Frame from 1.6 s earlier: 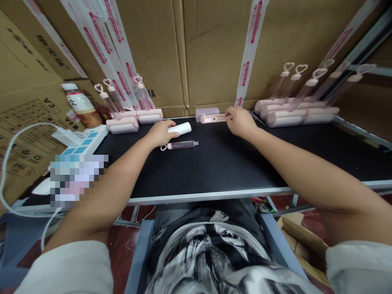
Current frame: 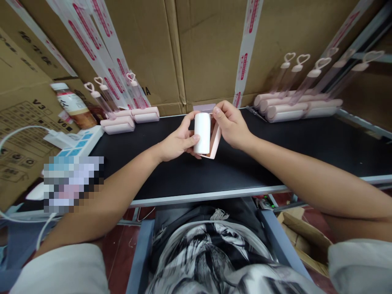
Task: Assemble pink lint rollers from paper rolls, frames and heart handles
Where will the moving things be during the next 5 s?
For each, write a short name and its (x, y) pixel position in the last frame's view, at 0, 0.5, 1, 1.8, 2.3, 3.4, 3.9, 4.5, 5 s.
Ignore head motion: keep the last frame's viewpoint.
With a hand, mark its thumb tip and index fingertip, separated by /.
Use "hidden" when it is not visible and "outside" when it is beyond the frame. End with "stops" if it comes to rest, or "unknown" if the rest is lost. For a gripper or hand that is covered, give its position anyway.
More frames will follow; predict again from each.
white paper roll: (202, 133) (200, 137) (202, 139) (205, 143) (207, 144) (171, 125) (183, 132) (173, 129) (176, 133)
pink roller frame: (216, 140) (212, 145) (212, 146) (213, 147) (214, 148) (182, 124) (193, 130) (183, 129) (186, 134)
clear handle with heart top: (179, 144) (179, 144) (179, 144) (179, 144) (179, 144) (195, 133) (202, 129) (199, 133) (197, 138)
left hand: (206, 138)/(200, 115) (209, 142)/(198, 122) (210, 145)/(202, 122) (211, 152)/(209, 117) (209, 157)/(212, 117) (186, 123)/(177, 107) (198, 130)/(189, 117) (186, 124)/(180, 112) (190, 130)/(184, 114)
right hand: (215, 107)/(215, 117) (208, 113)/(204, 123) (210, 112)/(204, 124) (214, 113)/(209, 123) (220, 124)/(209, 126) (197, 133)/(198, 134) (201, 126)/(199, 123) (200, 141)/(195, 133) (199, 143)/(189, 137)

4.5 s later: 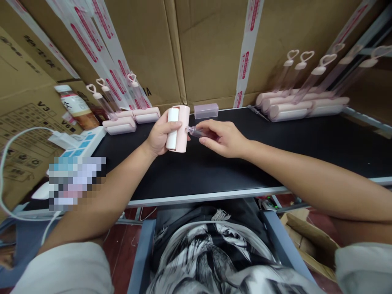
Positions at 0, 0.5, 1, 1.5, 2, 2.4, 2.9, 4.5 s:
white paper roll: (173, 129) (175, 133) (182, 136) (178, 133) (181, 136) (184, 137) (174, 130) (186, 102)
pink roller frame: (183, 129) (186, 134) (192, 138) (189, 134) (192, 137) (193, 140) (183, 132) (197, 106)
clear handle with heart top: (199, 133) (198, 138) (199, 142) (198, 138) (198, 141) (199, 143) (199, 135) (208, 116)
left hand: (185, 124)/(180, 112) (189, 131)/(184, 114) (198, 136)/(190, 117) (193, 132)/(187, 116) (196, 134)/(189, 117) (198, 138)/(191, 121) (188, 127)/(180, 114) unknown
right hand: (200, 141)/(195, 133) (199, 143)/(189, 137) (197, 144)/(195, 147) (198, 139)/(192, 142) (197, 143)/(197, 148) (195, 144)/(198, 150) (202, 142)/(198, 141) (209, 121)/(208, 119)

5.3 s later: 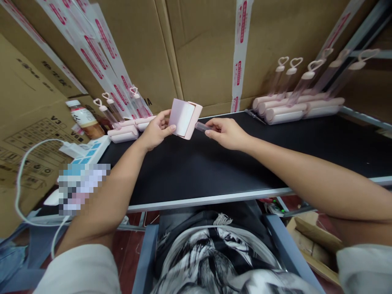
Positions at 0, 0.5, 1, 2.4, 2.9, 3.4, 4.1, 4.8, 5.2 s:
pink roller frame: (194, 122) (194, 124) (196, 122) (152, 125) (152, 125) (145, 127) stops
clear handle with heart top: (204, 127) (203, 130) (206, 138) (138, 110) stops
translucent pink roller cover: (176, 116) (184, 122) (189, 122) (153, 132) (153, 132) (145, 133) stops
white paper roll: hidden hidden hidden hidden hidden hidden (195, 124) (210, 113) (204, 118)
pink roller frame with clear handle: (287, 109) (287, 109) (287, 109) (287, 109) hidden hidden (204, 118) (218, 107) (211, 111)
translucent pink roller cover: (287, 118) (287, 118) (287, 118) (287, 118) hidden hidden (190, 125) (188, 121) (186, 121)
pink heart-shaped cap: (312, 69) (312, 69) (312, 69) (312, 69) hidden hidden (243, 97) (263, 79) (252, 88)
left hand: (178, 128)/(174, 113) (186, 138)/(184, 114) (193, 143)/(197, 122) (149, 121)/(130, 103) (145, 114)/(128, 95) (184, 129)/(183, 120) (195, 132)/(189, 119) (186, 124)/(186, 115) (203, 129)/(200, 111)
right hand: (206, 134)/(205, 133) (204, 136)/(204, 135) (200, 133)/(202, 129) (243, 94)/(241, 85) unknown

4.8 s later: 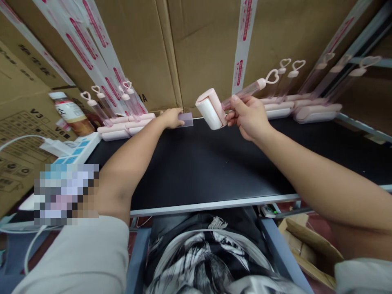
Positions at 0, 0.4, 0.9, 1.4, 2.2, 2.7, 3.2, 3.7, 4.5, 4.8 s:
white paper roll: (209, 114) (202, 118) (167, 136) (162, 132) (156, 128) (167, 126) (194, 140) (197, 142) (190, 130) (189, 133)
pink roller frame with clear handle: (218, 107) (212, 111) (177, 133) (169, 130) (161, 128) (172, 120) (198, 138) (201, 143) (198, 129) (196, 128)
pink heart-shaped cap: (268, 79) (257, 88) (216, 125) (214, 126) (205, 152) (203, 155) stops
left hand: (183, 124)/(183, 114) (201, 130)/(198, 110) (182, 131)/(178, 129) (177, 128)/(174, 126) (168, 125)/(167, 124) (177, 133)/(171, 115) (193, 143)/(196, 132) (205, 153)/(198, 136) (195, 143)/(192, 121) (189, 141)/(193, 121)
right hand: (228, 90)/(232, 104) (221, 94)/(224, 109) (214, 112)/(210, 119) (208, 124)/(206, 125) (202, 161)/(204, 159) (207, 135)/(204, 122) (204, 142)/(195, 143) (204, 146)/(204, 148) (207, 133)/(205, 133) (203, 133)/(204, 133)

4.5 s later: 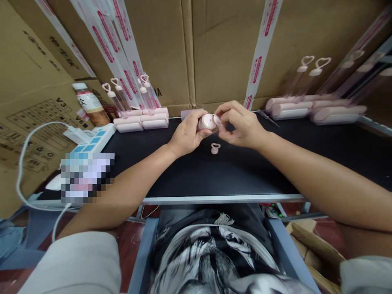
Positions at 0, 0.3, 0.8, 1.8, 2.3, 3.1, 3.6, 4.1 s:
white paper roll: (205, 124) (205, 127) (185, 116) (199, 118) (202, 117) (209, 119) (212, 116) (237, 116)
pink roller frame with clear handle: (216, 122) (215, 121) (227, 135) (230, 140) stops
round pink end cap: hidden hidden (176, 103) (183, 110) (185, 111) (192, 119) (194, 122) (208, 130)
round pink end cap: hidden hidden hidden (217, 125) (221, 123) (228, 118) (230, 109) (252, 87)
left hand: (210, 137)/(208, 115) (205, 134)/(209, 115) (173, 104)/(171, 105) (182, 104)/(181, 113) (189, 109)/(183, 108) (204, 128)/(187, 115) (208, 127)/(186, 120) (221, 136)/(201, 127)
right hand: (222, 127)/(221, 127) (218, 127)/(220, 127) (225, 117)/(227, 117) (213, 126)/(205, 120) (216, 124)/(211, 116) (224, 115)/(219, 110) (229, 104)/(227, 103) (258, 84)/(250, 87)

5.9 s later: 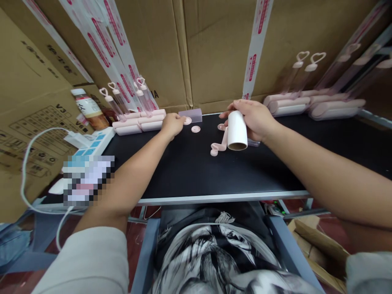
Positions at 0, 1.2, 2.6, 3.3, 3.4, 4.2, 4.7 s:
white paper roll: (237, 131) (170, 104) (174, 104) (176, 110) stops
pink roller frame with clear handle: (225, 139) (225, 139) (225, 139) (225, 139) (225, 139) (217, 115) (212, 125)
round pink end cap: (187, 121) (190, 130) (190, 130) hidden hidden hidden hidden
left hand: (185, 118)/(182, 123) (174, 100)/(161, 85) (186, 114)/(189, 113) (195, 128)/(194, 123) (197, 131)/(196, 127) (212, 113)/(209, 121) (217, 125)/(218, 123)
right hand: (229, 100)/(231, 108) (228, 96)/(230, 109) (223, 108)/(229, 113) (228, 125)/(238, 126) (227, 131)/(240, 131) (226, 128)/(228, 124) (220, 138)/(213, 130)

